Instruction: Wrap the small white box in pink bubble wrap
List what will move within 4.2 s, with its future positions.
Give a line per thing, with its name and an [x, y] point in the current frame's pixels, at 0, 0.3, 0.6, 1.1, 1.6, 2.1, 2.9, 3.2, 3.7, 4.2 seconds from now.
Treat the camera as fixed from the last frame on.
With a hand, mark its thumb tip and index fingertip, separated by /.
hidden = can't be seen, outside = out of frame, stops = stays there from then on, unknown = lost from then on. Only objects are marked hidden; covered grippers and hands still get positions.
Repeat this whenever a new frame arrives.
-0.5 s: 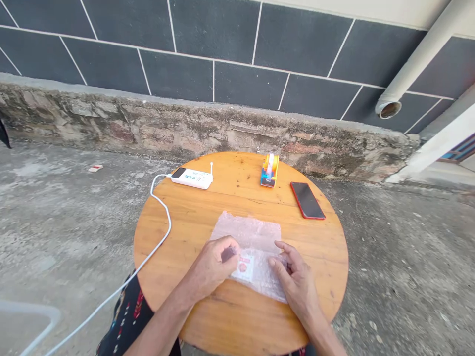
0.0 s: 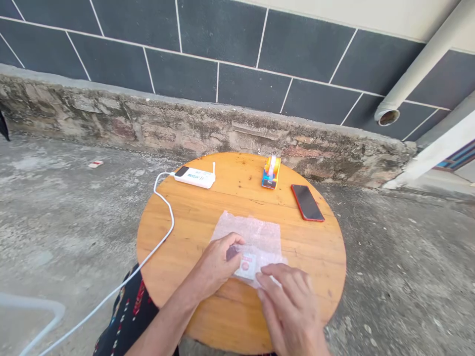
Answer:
left hand: [236, 255]/[246, 248] [228, 250]/[234, 241] [191, 260]/[190, 252] [217, 265]/[217, 265] [229, 258]/[224, 265] [232, 270]/[229, 269] [233, 257]/[232, 260] [233, 257]/[232, 263] [236, 264]/[239, 267] [234, 278]/[248, 276]
right hand: [268, 287]/[257, 275] [251, 271]/[240, 266] [250, 271]/[240, 266] [252, 270]/[240, 265] [250, 271]/[241, 267] [248, 271]/[241, 268] [247, 271]/[241, 268] [248, 271]/[237, 261] [247, 271]/[238, 267] [254, 274]/[246, 250]

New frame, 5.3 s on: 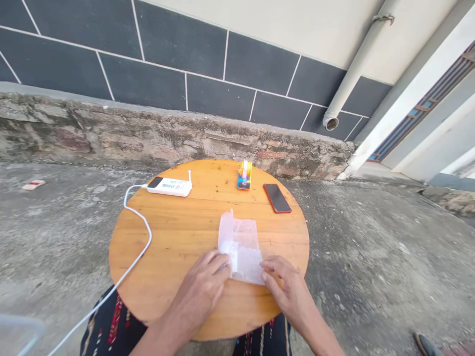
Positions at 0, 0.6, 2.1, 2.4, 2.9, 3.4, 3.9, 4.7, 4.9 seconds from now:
pink bubble wrap sheet: [240, 248] [242, 249] [241, 249] [240, 249] [239, 248] [235, 243] [232, 239] stops
right hand: [267, 275]/[260, 269] [266, 284]/[262, 275] [251, 265]/[247, 274] [250, 264]/[247, 279] [247, 263]/[252, 273] [238, 260]/[240, 269] [235, 271]/[226, 268] [237, 276]/[226, 265] [240, 276]/[227, 265]

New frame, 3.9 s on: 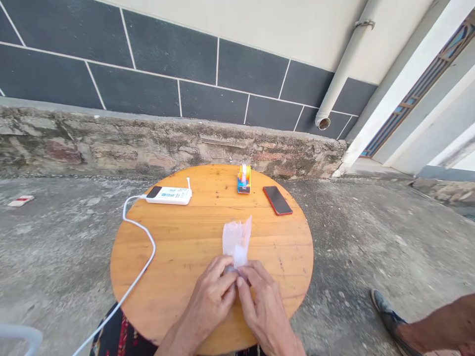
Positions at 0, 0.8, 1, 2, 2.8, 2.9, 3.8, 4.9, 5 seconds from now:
left hand: [231, 278]/[242, 283] [227, 275]/[237, 280] [227, 275]/[238, 282] [230, 276]/[245, 272] [232, 272]/[243, 278] [231, 273]/[243, 277] [228, 273]/[239, 277] [233, 269]/[243, 275] [233, 269]/[243, 274]
right hand: [242, 279]/[234, 277] [245, 284]/[233, 273] [248, 284]/[234, 273] [257, 290]/[247, 273] [249, 277]/[239, 273] [254, 260]/[241, 253] [240, 246]/[235, 256] [244, 270]/[236, 255] [243, 275]/[235, 258]

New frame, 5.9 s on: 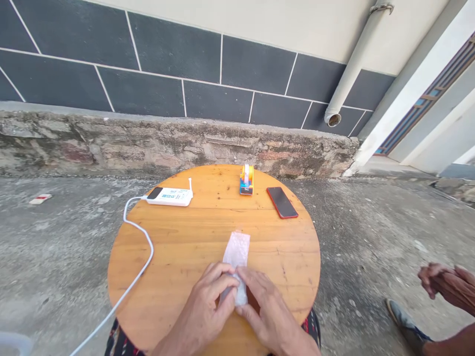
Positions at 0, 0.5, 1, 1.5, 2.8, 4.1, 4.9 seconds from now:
small white box with red logo: [237, 284] [234, 283] [233, 274] [229, 262] [232, 257] stops
pink bubble wrap sheet: [237, 269] [234, 274] [232, 269] [230, 262] [233, 257] [234, 260] [234, 261]
left hand: [232, 288]/[242, 292] [225, 301]/[244, 275] [232, 288]/[239, 279] [226, 263]/[232, 249] [225, 254]/[228, 246] stops
right hand: [244, 308]/[239, 272] [238, 284]/[231, 267] [238, 294]/[233, 259] [230, 272]/[229, 261] [275, 214]/[261, 218] [257, 226]/[244, 226] [240, 233]/[238, 239]

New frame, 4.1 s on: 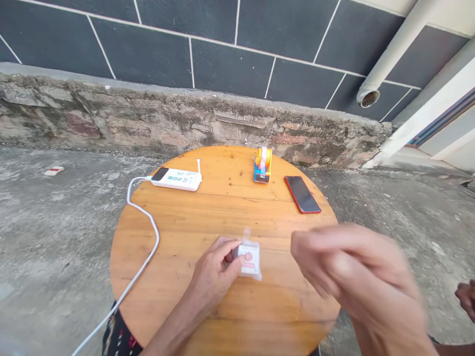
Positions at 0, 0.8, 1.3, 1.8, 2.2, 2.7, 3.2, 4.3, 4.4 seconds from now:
left hand: [241, 257]/[245, 246] [241, 257]/[246, 245] [241, 256]/[246, 245] [243, 255]/[245, 251] [242, 255]/[245, 250] [240, 256]/[246, 249] [241, 254]/[239, 234] [219, 243]/[219, 230] [219, 244]/[221, 235]
right hand: [303, 243]/[279, 238] [254, 228]/[252, 234] [251, 229]/[245, 225] [252, 235]/[247, 231] [250, 239]/[248, 238] [260, 242]/[244, 239] [274, 283]/[275, 254] [273, 293]/[283, 259] [279, 308]/[287, 276]

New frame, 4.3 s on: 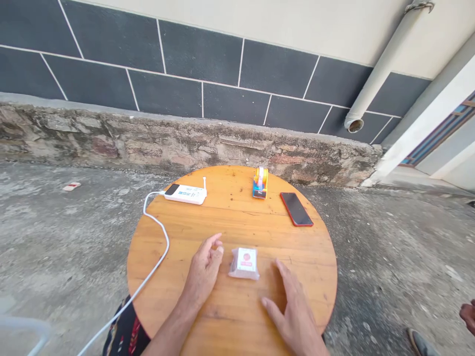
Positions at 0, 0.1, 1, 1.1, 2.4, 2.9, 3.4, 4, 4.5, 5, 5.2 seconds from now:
left hand: [221, 246]/[221, 236] [221, 247]/[223, 240] [234, 264]/[238, 251] [234, 264]/[237, 251] [240, 267]/[247, 248] [239, 268]/[245, 249] [240, 266]/[244, 248] stops
right hand: [268, 296]/[277, 262] [274, 310]/[280, 278] [250, 309]/[255, 273] [251, 310]/[256, 273] [252, 234]/[247, 236] [249, 235]/[248, 240] [250, 238]/[242, 235] [246, 244]/[243, 242] [253, 254]/[242, 248] [253, 256]/[246, 231] [253, 261]/[243, 235]

